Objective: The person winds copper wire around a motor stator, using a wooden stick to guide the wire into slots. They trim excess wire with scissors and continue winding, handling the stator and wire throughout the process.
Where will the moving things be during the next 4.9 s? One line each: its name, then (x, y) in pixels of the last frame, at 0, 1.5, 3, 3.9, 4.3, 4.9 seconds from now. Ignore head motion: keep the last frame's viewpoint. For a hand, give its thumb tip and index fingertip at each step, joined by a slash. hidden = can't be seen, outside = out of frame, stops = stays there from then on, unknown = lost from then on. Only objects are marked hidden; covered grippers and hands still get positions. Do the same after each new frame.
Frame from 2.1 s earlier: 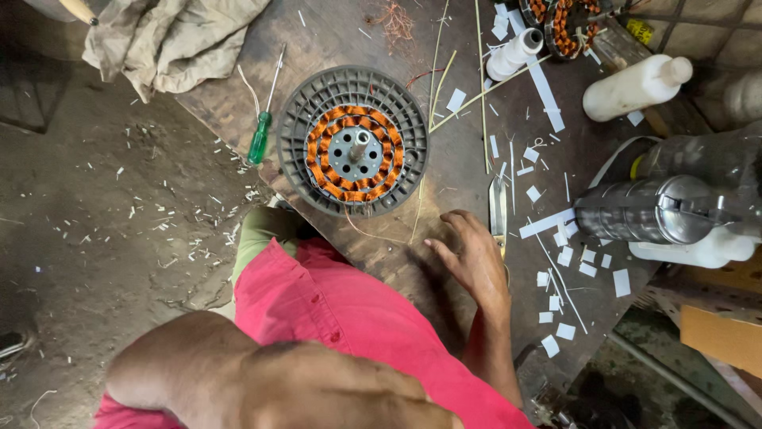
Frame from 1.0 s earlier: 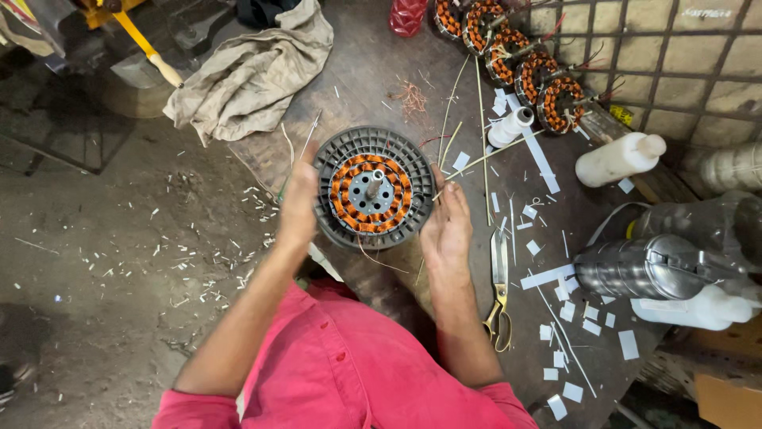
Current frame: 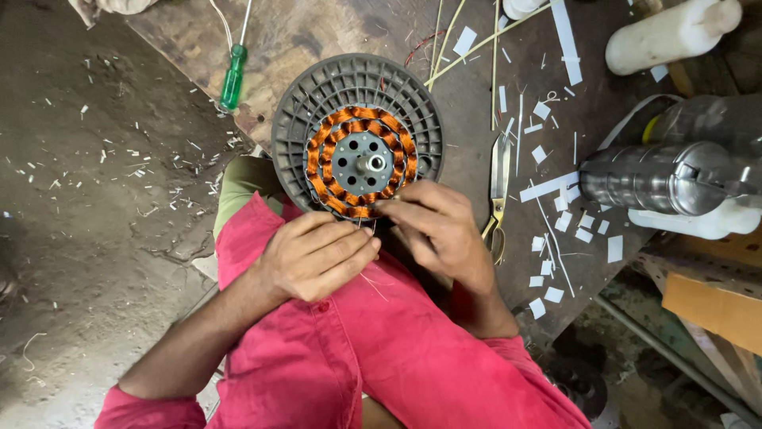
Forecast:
copper-wound motor stator: (361, 162) (388, 140) (381, 134) (370, 140) (382, 145) (402, 161)
short cream sleeve stick: hidden hidden (488, 230) (455, 204) (495, 202) (459, 192)
left hand: (363, 249)/(373, 240) (438, 236)/(437, 229) (441, 236)/(433, 202) (413, 202)/(421, 191) (399, 200)/(408, 184) (392, 205)/(396, 199)
right hand: (405, 217)/(391, 203) (531, 232)/(528, 219) (485, 228)/(518, 209) (448, 200)/(474, 177) (493, 198)/(533, 177) (476, 192)/(521, 162)

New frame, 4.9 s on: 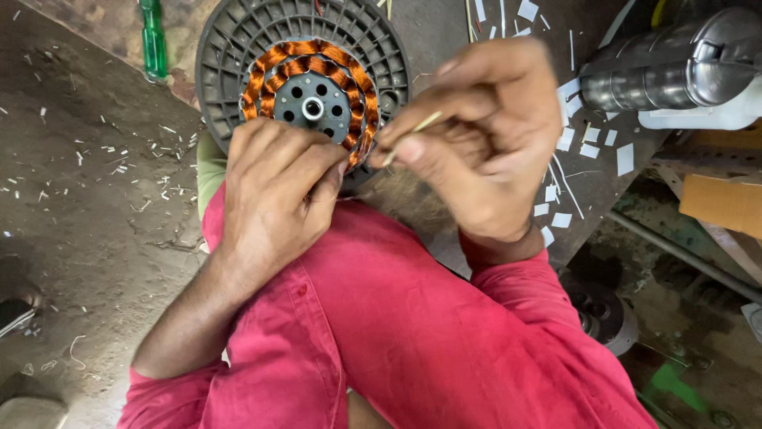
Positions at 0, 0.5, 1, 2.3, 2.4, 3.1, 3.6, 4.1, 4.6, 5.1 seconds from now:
copper-wound motor stator: (310, 105) (311, 112) (305, 110) (315, 98) (314, 101) (312, 131) (305, 122) (301, 99) (315, 89) (315, 90)
short cream sleeve stick: (412, 136) hidden hidden hidden hidden hidden hidden hidden (438, 189) (435, 194)
left hand: (338, 165)/(338, 156) (339, 166)/(335, 161) (339, 165)/(333, 164) (317, 236)/(323, 220) (320, 237)/(329, 220) (360, 237)/(381, 226) (357, 227)/(376, 223) (382, 215)/(380, 201) (391, 216)/(394, 201) (394, 214)/(396, 200)
right hand: (415, 129)/(460, 78) (351, 169)/(352, 152) (347, 180)/(345, 151) (345, 186)/(337, 166) (342, 193)/(321, 164) (393, 212)/(390, 210) (399, 222)/(393, 224) (443, 204)/(437, 196) (442, 197)/(456, 170) (441, 197)/(457, 173)

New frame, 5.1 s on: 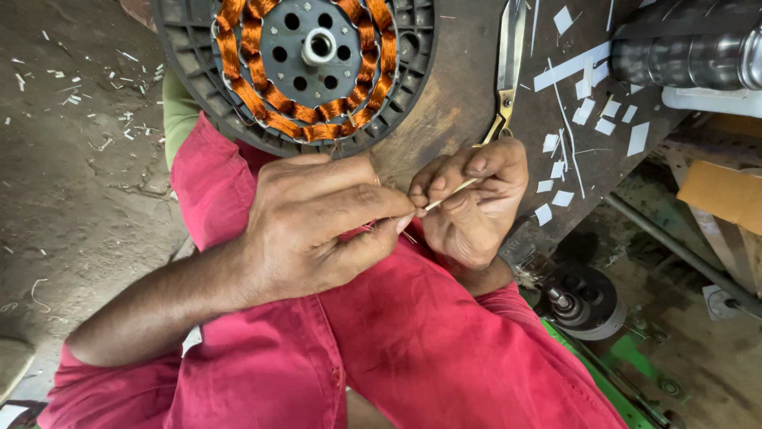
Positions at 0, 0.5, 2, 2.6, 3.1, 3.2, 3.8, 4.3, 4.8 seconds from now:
copper-wound motor stator: (307, 54) (306, 49) (296, 57) (300, 89) (298, 87) (282, 80) (277, 50) (273, 41) (269, 33)
short cream sleeve stick: (450, 194) (431, 205) hidden hidden hidden hidden hidden hidden hidden
left hand: (402, 219)/(407, 206) (404, 217)/(402, 197) (345, 203)/(357, 192) (329, 167)/(316, 141) (314, 176)/(298, 147) (304, 175)/(288, 155) (309, 246)/(323, 233) (309, 188)/(324, 171) (311, 186)/(343, 166)
right hand: (459, 199)/(477, 169) (452, 218)/(463, 199) (383, 225)/(379, 206) (318, 257)/(318, 235) (366, 243)/(410, 147) (364, 219)/(396, 139) (295, 192)/(283, 162) (345, 220)/(337, 227) outside

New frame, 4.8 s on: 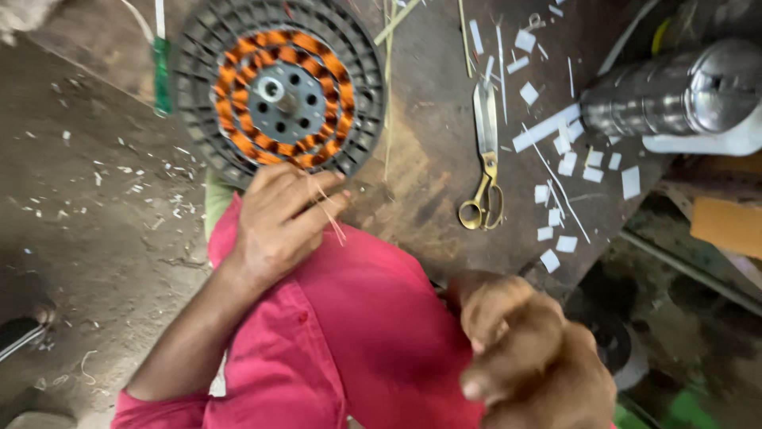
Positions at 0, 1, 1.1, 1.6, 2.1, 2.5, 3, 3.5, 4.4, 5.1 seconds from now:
copper-wound motor stator: (285, 100) (285, 100) (283, 99) (294, 96) (297, 109) (299, 116) (298, 121) (301, 123) (309, 119) (302, 122)
short cream sleeve stick: hidden (425, 196) (418, 195) (434, 195) (430, 193) (430, 195) (425, 203) (418, 196) (405, 199) (394, 191)
left hand: (320, 214)/(343, 195) (370, 227)/(371, 215) (371, 224)/(370, 212) (382, 205)/(374, 200) (382, 219)/(375, 212) (383, 221)/(375, 212) (377, 211)/(376, 203) (363, 208)/(357, 191) (341, 186)/(345, 167) (339, 185)/(345, 182)
right hand: (498, 401)/(517, 406) (426, 205)/(438, 185) (419, 204)/(432, 183) (432, 201)/(447, 187) (428, 197)/(444, 180) (427, 198)/(443, 185) (421, 208)/(430, 195) (411, 202)/(420, 191) (389, 196)/(405, 193) (412, 195)/(405, 186)

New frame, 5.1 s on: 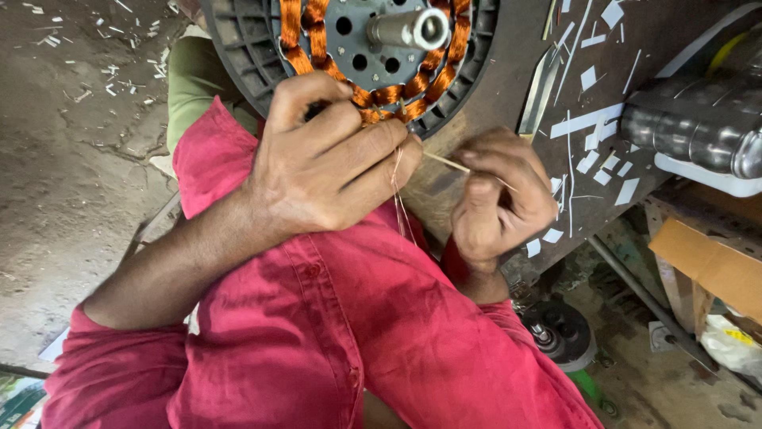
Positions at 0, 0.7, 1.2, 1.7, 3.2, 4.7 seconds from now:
copper-wound motor stator: (374, 36) (384, 33) (373, 15) (362, 41) (377, 101) (416, 76)
left hand: (396, 143)/(415, 143) (402, 161)/(383, 153) (344, 141)/(292, 49) (338, 155)/(303, 88) (378, 255)/(401, 246) (405, 258)/(409, 253)
right hand: (479, 176)/(467, 161) (370, 245)/(381, 221) (398, 185)/(487, 107) (405, 191)/(419, 142) (390, 217)/(393, 185) (476, 245)/(502, 227)

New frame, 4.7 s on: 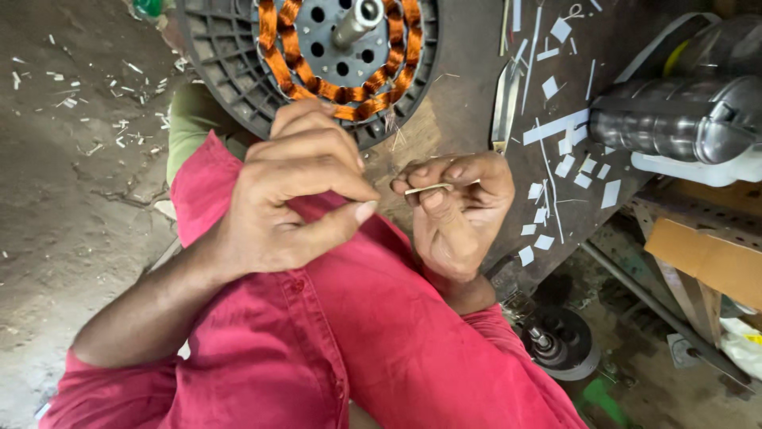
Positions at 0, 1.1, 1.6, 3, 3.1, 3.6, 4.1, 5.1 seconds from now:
copper-wound motor stator: (341, 36) (331, 40) (331, 47) (335, 70) (331, 68) (317, 55) stops
long cream sleeve stick: outside outside outside outside outside outside outside (406, 84)
left hand: (367, 210)/(367, 201) (383, 210)/(382, 198) (359, 174)/(365, 170) (349, 169)/(343, 164) (348, 168)/(346, 160) (352, 195)/(346, 190) (353, 216)/(263, 143) (381, 184)/(382, 181)
right hand: (435, 197)/(457, 179) (424, 208)/(434, 192) (410, 190)/(429, 179) (334, 233)/(354, 199) (335, 232)/(353, 200) (416, 141)/(453, 82) (477, 143)/(472, 134) (391, 182)/(397, 150)

